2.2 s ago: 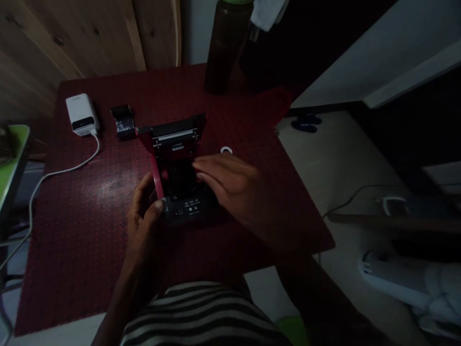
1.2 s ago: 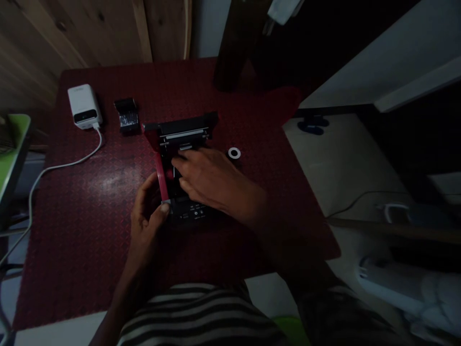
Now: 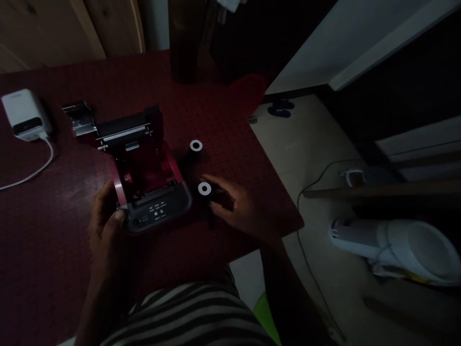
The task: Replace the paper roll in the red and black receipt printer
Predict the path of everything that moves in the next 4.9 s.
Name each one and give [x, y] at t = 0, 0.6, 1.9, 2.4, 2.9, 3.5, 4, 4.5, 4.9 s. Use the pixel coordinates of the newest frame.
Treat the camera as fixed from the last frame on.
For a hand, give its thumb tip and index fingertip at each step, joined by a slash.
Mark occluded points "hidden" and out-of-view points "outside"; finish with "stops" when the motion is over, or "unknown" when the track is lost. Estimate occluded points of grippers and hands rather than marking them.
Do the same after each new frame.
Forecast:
black paper roll with white ends: [195, 151] [197, 149] [148, 176] [139, 178] [139, 184] hidden hidden hidden hidden
right hand: [210, 203]/[197, 178] [191, 158]/[191, 142] [149, 169]/[139, 180] [151, 191]/[138, 202] [154, 188]/[145, 200] [155, 202]/[143, 207] [156, 207]/[141, 197] [170, 212]/[182, 170] [170, 213]/[184, 169]

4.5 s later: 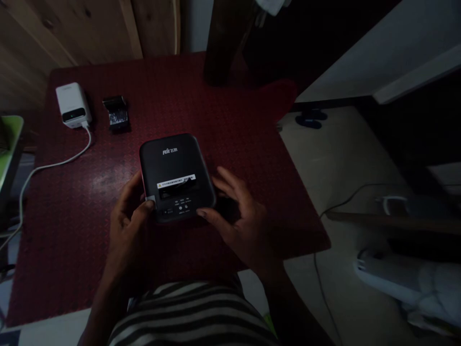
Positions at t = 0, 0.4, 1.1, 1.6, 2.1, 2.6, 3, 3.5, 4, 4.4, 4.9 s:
black paper roll with white ends: [225, 195] [225, 195] [225, 195] [225, 195] [225, 195] [225, 195] [225, 195] [229, 193] [192, 171] [174, 171] [175, 172]
black paper roll with white ends: hidden hidden [169, 176] [170, 173] [180, 169] [225, 139] [215, 144] stops
right hand: [196, 208]/[211, 168] [195, 209]/[213, 167] [183, 172]/[169, 175] [174, 164]/[164, 167] [191, 174]/[179, 166] [217, 146]/[223, 138] [213, 155]/[215, 140] [229, 200]/[221, 186] [201, 177]/[180, 168] [177, 166]/[168, 172] [179, 166]/[163, 171]

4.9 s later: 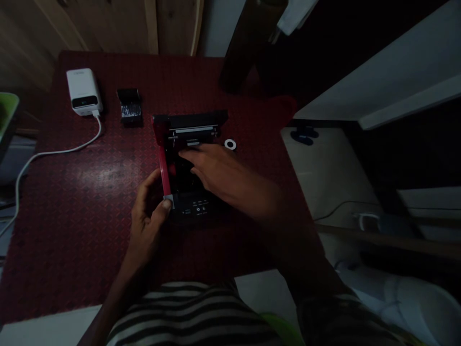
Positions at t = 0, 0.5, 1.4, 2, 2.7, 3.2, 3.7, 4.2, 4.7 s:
black paper roll with white ends: [189, 172] [188, 173] [194, 180] [194, 180] [194, 180] [194, 180] [189, 176] [187, 171] [262, 179]
left hand: [169, 195]/[165, 169] [169, 196]/[165, 170] [161, 143]/[165, 132] [173, 184]/[166, 158] [170, 194]/[169, 170] [172, 193]/[169, 169] [170, 195]/[166, 170] stops
right hand: [195, 167]/[177, 170] [191, 179]/[189, 192] [206, 187]/[196, 196] [194, 201]/[192, 202] [227, 202]/[225, 184] [227, 202]/[224, 185] [197, 171]/[185, 174] [189, 169]/[177, 170] [251, 186]/[251, 172]

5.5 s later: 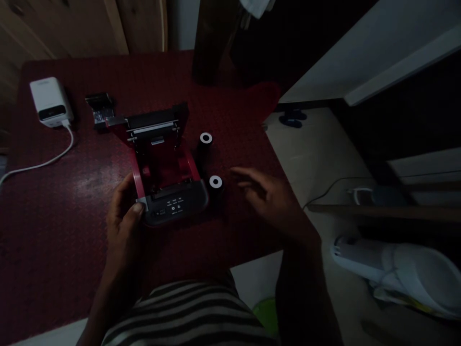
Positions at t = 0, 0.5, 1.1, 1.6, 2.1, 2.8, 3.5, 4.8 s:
black paper roll with white ends: [205, 143] [206, 142] [166, 174] [165, 172] [158, 172] [160, 177] stops
left hand: [143, 198]/[136, 174] [142, 199]/[138, 174] [143, 199]/[138, 174] [142, 200]/[137, 175] [142, 200]/[137, 175] [93, 127]/[112, 117] [145, 186]/[134, 159] [147, 196]/[138, 169]
right hand: [240, 187]/[226, 168] [201, 150]/[200, 141] [174, 178]/[163, 176] [163, 165]/[158, 173] [171, 179]/[161, 196] [177, 183]/[165, 195] [175, 195]/[169, 196] [207, 184]/[193, 181]

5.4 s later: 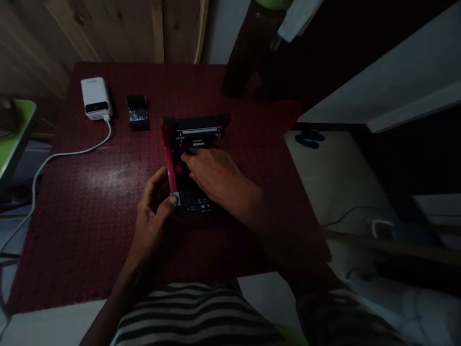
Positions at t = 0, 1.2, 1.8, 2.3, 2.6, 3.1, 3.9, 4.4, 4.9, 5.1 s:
black paper roll with white ends: hidden [237, 192] [237, 192] [241, 191] [264, 179] [194, 173] [193, 173] [196, 175] hidden hidden
black paper roll with white ends: [194, 172] [255, 142] [232, 151] stops
left hand: [177, 193]/[170, 168] [175, 192]/[168, 169] [177, 191]/[169, 168] [175, 192]/[168, 168] [177, 191]/[169, 168] [177, 193]/[170, 169] [177, 193]/[169, 170] [167, 118]/[169, 110] [180, 178]/[166, 151] [183, 182]/[173, 155]
right hand: [193, 166]/[182, 168] [245, 144]/[253, 138] [232, 166]/[235, 153] [235, 196]/[232, 183] [258, 187]/[250, 168] [197, 167]/[187, 174] [199, 179]/[192, 189] [212, 174]/[202, 189] [213, 193]/[198, 201] [210, 195]/[197, 197]

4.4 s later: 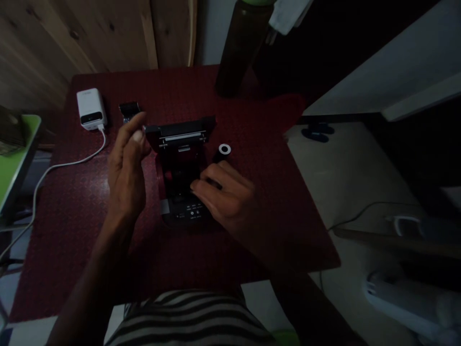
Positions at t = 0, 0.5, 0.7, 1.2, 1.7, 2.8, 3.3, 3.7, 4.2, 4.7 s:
black paper roll with white ends: [184, 181] hidden hidden hidden hidden [184, 177] [188, 178] [252, 196] [234, 195] [234, 196]
left hand: [145, 128]/[152, 118] [168, 185]/[155, 158] [171, 189]/[162, 161] [167, 195]/[160, 169] [167, 199]/[162, 174] [167, 201]/[161, 175] stops
right hand: [200, 180]/[191, 195] [200, 199]/[186, 207] [198, 201]/[185, 204] [208, 207]/[202, 189] [208, 218]/[226, 183] [178, 173]/[172, 181] [190, 179]/[179, 178] [248, 199]/[248, 186] [237, 210]/[233, 184] [234, 165]/[233, 149]

